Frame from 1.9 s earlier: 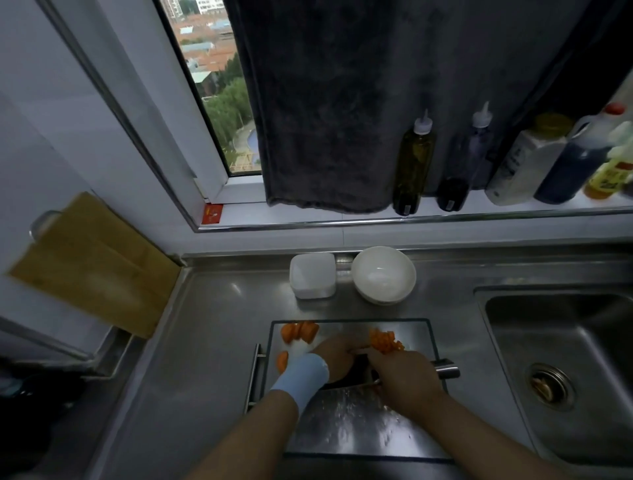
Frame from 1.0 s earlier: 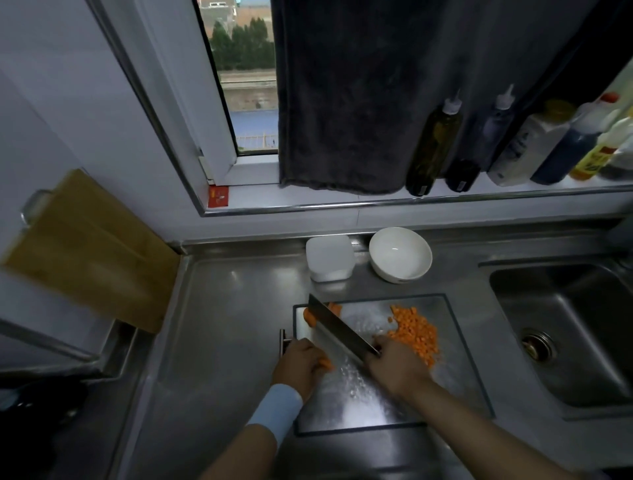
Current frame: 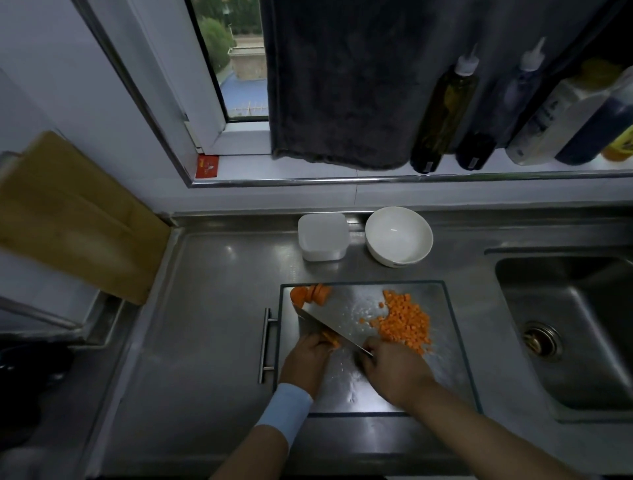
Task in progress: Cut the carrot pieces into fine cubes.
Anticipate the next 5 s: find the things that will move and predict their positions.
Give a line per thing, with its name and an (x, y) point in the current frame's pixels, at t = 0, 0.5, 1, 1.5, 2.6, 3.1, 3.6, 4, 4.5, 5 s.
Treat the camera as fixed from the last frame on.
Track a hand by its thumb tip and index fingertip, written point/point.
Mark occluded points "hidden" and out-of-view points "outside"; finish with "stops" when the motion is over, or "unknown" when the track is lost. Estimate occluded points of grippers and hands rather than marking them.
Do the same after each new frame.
steel kitchen knife: (337, 332) (344, 335) (345, 333) (343, 326) hidden (357, 340) (363, 336) (350, 341) (344, 349) (341, 349)
left hand: (338, 347)/(338, 352) (343, 347)/(351, 340) (344, 345)/(349, 337) (345, 345)/(351, 345) unknown
right hand: (360, 350)/(364, 357) (377, 361)/(372, 361) (383, 370)/(377, 364) (374, 359)/(369, 361) unknown

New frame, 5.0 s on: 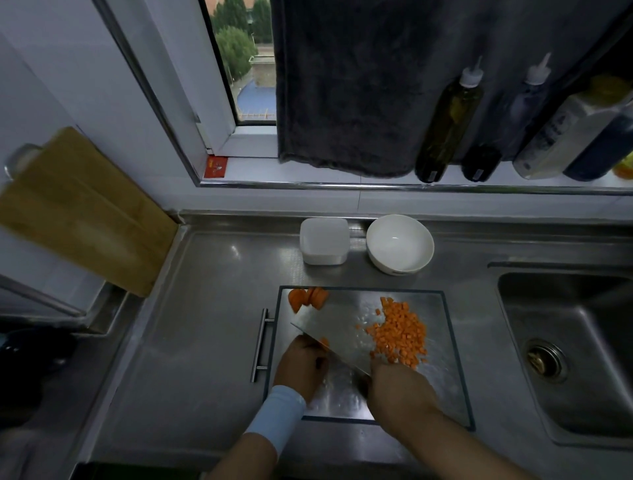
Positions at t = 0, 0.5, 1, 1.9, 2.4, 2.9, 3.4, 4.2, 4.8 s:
steel kitchen knife: (334, 353) (318, 336) (333, 352) (334, 348) (315, 337) (314, 339) (324, 353) (363, 342) (354, 359)
left hand: (324, 357)/(327, 359) (322, 360)/(325, 359) (321, 367)/(327, 359) (324, 361)/(324, 360) (325, 363)/(326, 361) (322, 363)/(323, 361) (317, 362)/(321, 362) (329, 343)/(333, 352) (288, 345)/(302, 336)
right hand: (368, 378)/(368, 377) (354, 364)/(352, 363) (363, 379)/(365, 383) (362, 369)/(365, 378) (342, 362)/(345, 368) (345, 361)/(345, 366) (362, 376)/(357, 379) (389, 370)/(392, 378) (378, 375)/(393, 391)

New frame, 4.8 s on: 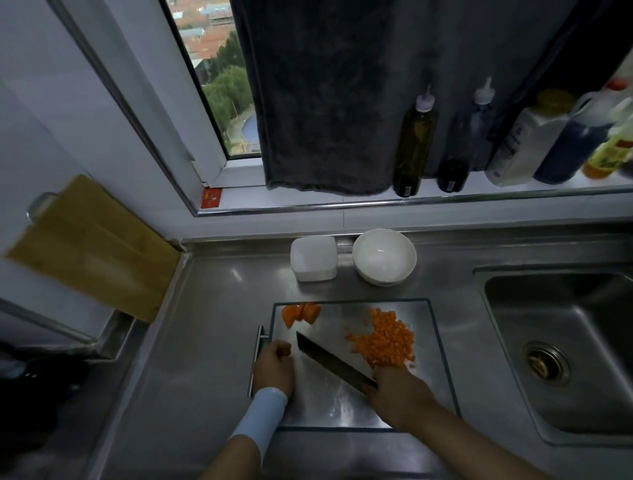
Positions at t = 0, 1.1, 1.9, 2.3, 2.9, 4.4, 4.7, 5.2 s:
steel kitchen knife: (339, 366) (391, 348) (380, 345) (389, 363) (364, 311) (338, 343) stops
carrot piece: (312, 313) (312, 313) (312, 313) (312, 313) (310, 313) (332, 364) (332, 366) (339, 363)
pile of diced carrot: (386, 340) (390, 328) stops
left hand: (280, 358)/(293, 348) (339, 329)/(358, 320) (312, 304)/(326, 300) (380, 342)/(397, 347) (311, 306)/(313, 300) (318, 371)/(326, 364) (321, 374)/(324, 369) (324, 367)/(333, 364)
right hand: (363, 381)/(377, 395) (425, 357)/(432, 360) (412, 355)/(417, 349) (433, 386)/(425, 353) (380, 333)/(384, 331) (351, 369)/(355, 373) stops

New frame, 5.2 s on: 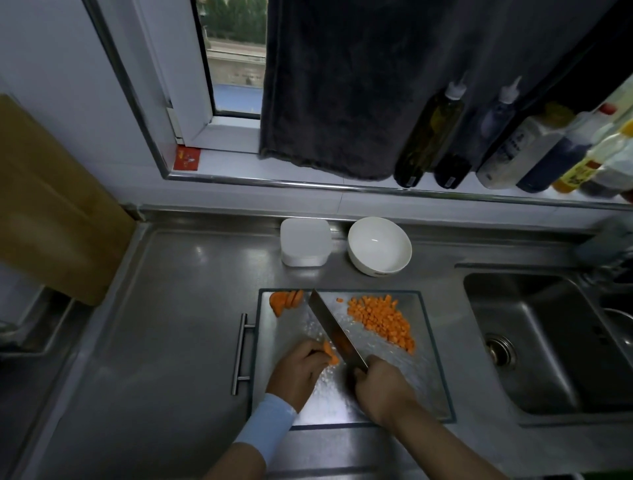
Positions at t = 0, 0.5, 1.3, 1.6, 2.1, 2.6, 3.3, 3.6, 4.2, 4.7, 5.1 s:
steel kitchen knife: (339, 336) (338, 337) (336, 357) (335, 354) (333, 344) (331, 340) (337, 348) (332, 339) (329, 342) (361, 336) (352, 338)
carrot piece: (329, 354) (331, 351) (331, 350) (332, 350) (332, 352) (329, 351) (331, 350) (331, 352) (338, 345) (336, 350) (331, 352)
left hand: (321, 360)/(330, 357) (326, 362)/(330, 358) (330, 363)/(335, 355) (326, 365)/(335, 354) (325, 366)/(334, 357) (329, 365)/(335, 359) (326, 366)/(333, 358) (327, 368)/(333, 362) (326, 367)/(332, 360) (329, 355)/(351, 330) (332, 354)/(334, 339)
right hand: (355, 363)/(357, 367) (352, 368)/(354, 370) (366, 394)/(365, 376) (369, 396)/(367, 374) (368, 391)/(366, 376) (354, 383)/(357, 375) (355, 383)/(355, 385) (351, 375)/(353, 376) (358, 377)/(359, 378) (378, 363)/(384, 372) (366, 365)/(373, 374)

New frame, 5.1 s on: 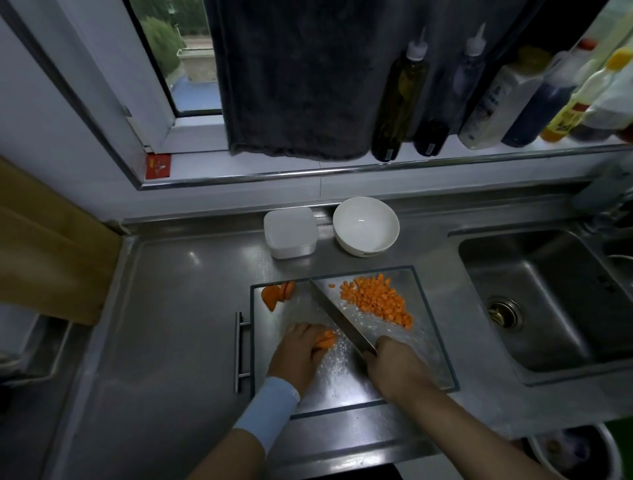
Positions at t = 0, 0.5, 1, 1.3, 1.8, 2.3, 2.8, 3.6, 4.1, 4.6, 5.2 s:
steel kitchen knife: (344, 323) (337, 326) (330, 337) (330, 328) (325, 333) (328, 338) (319, 326) (318, 327) (329, 340) (324, 341) (309, 322)
left hand: (327, 341)/(329, 326) (329, 352)/(332, 348) (328, 355)/(333, 350) (328, 353)/(330, 353) (327, 357)/(331, 354) (326, 357)/(332, 354) (325, 359)/(329, 358) (326, 358)/(329, 356) (323, 356)/(327, 355) (322, 357)/(326, 354) (320, 360)/(326, 356)
right hand: (360, 348)/(369, 356) (354, 352)/(363, 358) (362, 362)/(363, 354) (362, 366)/(362, 361) (352, 357)/(355, 355) (368, 375)/(363, 368) (343, 356)/(351, 355) (340, 364)/(344, 363) (351, 371)/(353, 374) (361, 377)/(359, 375) (335, 354)/(339, 352)

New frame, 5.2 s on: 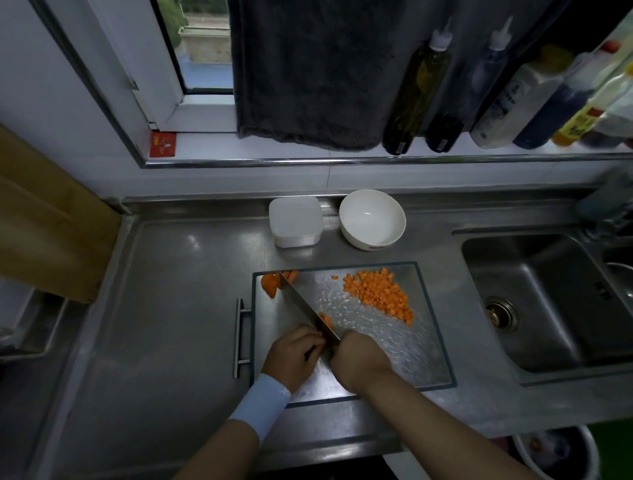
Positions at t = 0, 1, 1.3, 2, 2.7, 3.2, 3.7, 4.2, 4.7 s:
steel kitchen knife: (312, 312) (327, 333) (317, 321) (312, 316) (346, 306) (323, 343) (347, 318) (382, 322) (352, 305)
carrot piece: (325, 322) (326, 324) (326, 325) (325, 324) (342, 336) (342, 332) (363, 323) hidden hidden
left hand: (321, 351)/(327, 346) (317, 348)/(323, 347) (319, 349)/(323, 346) (318, 346)/(322, 343) (342, 335)/(343, 324) (277, 333)/(287, 323) (281, 299)/(298, 290) (361, 306)/(379, 298) (279, 285)/(291, 280)
right hand: (337, 345)/(340, 343) (354, 371)/(356, 369) (343, 358)/(345, 355) (336, 350)/(340, 346) (365, 336)/(371, 343) (343, 371)/(354, 381) (380, 334)/(386, 326) (408, 322)/(398, 305) (376, 325)/(381, 331)

